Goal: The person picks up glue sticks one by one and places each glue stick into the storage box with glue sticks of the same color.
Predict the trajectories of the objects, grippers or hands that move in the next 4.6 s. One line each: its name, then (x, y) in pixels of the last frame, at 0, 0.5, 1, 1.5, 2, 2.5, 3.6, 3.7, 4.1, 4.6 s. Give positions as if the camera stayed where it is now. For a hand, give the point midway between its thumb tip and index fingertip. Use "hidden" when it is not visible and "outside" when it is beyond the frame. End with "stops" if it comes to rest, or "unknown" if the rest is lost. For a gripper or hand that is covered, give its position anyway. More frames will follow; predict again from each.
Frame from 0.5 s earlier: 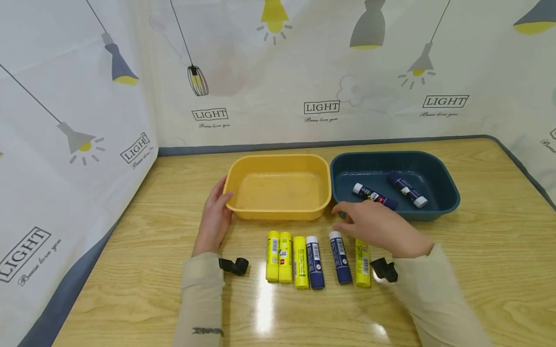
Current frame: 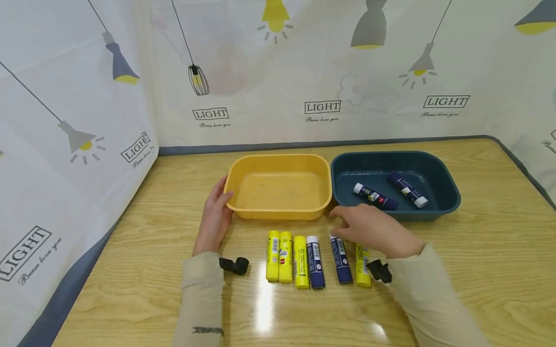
right hand: (329, 223) (328, 224) (325, 230) (322, 232) (323, 233) (323, 236) (319, 237) (319, 237) (319, 236) (323, 231)

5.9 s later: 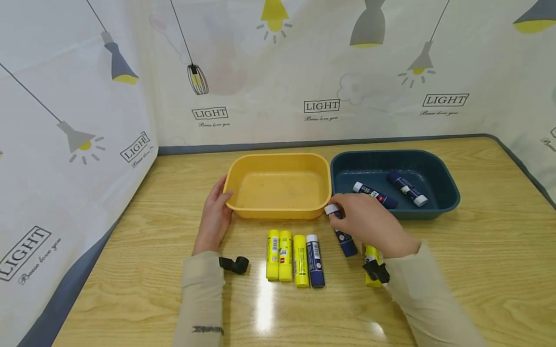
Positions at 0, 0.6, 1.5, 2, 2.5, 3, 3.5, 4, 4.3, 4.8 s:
blue glue stick with white cap: (341, 231) (378, 200) (407, 178) (407, 186) (403, 187) (392, 194) (387, 198) (388, 198) stops
right hand: (328, 211) (366, 181) (404, 161) (399, 172) (390, 178) (386, 189) (385, 191) (386, 186) (388, 178) (380, 166)

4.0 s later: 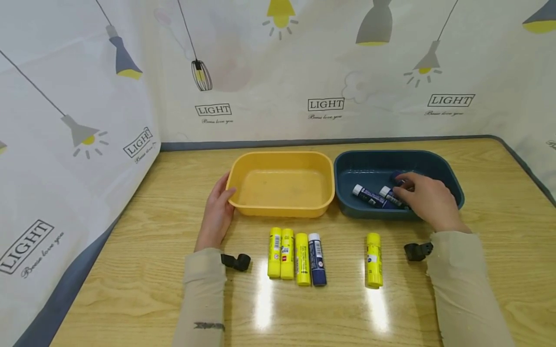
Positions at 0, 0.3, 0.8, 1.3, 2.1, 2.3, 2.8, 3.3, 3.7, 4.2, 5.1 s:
right hand: (390, 185) (392, 178) (384, 166) (355, 176) (316, 223) (314, 231) (308, 241) (309, 245) (309, 247) (312, 242) (317, 243)

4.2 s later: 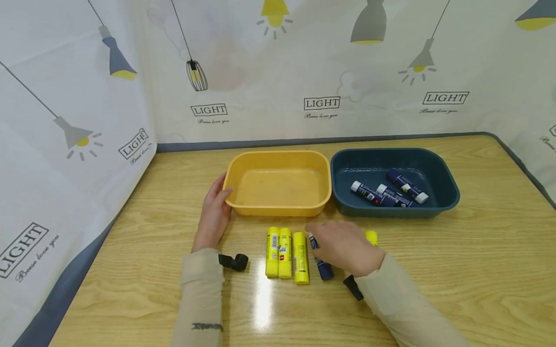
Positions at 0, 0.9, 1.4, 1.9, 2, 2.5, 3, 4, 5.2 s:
blue glue stick with white cap: (320, 257) (323, 255) (326, 243) (338, 223) (343, 218) (364, 196) (399, 174) (410, 179) (402, 189)
right hand: (309, 240) (313, 242) (312, 231) (325, 212) (328, 207) (354, 181) (391, 166) (404, 172) (397, 188)

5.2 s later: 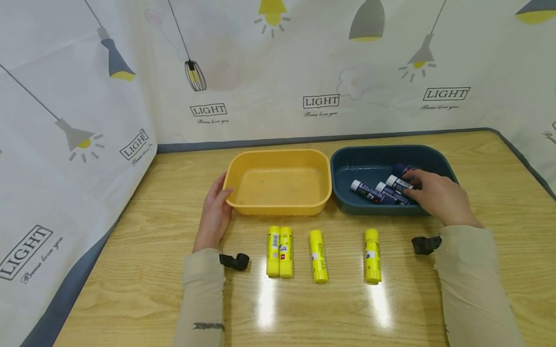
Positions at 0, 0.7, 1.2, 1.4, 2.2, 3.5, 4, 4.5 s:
right hand: (398, 186) (395, 187) (393, 187) (393, 186) (397, 172) (437, 160) (446, 163) (440, 167)

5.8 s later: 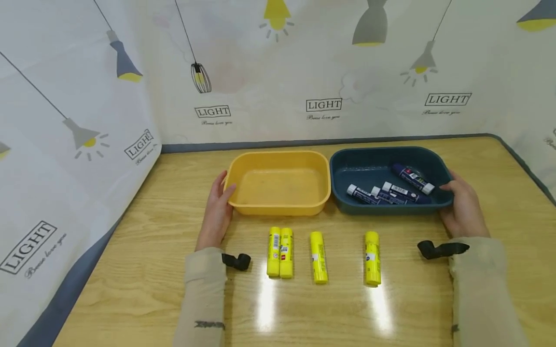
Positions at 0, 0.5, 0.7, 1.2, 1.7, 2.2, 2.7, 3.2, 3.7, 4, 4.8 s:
yellow glue stick: (373, 258) (373, 258) (373, 258) (373, 258) (373, 258) (373, 258) (373, 258) (383, 249) (384, 249) (385, 251) (387, 252)
left hand: (233, 177) (218, 162) (231, 154) (302, 166) (354, 179) (389, 218) (385, 251) (386, 258) (386, 269) stops

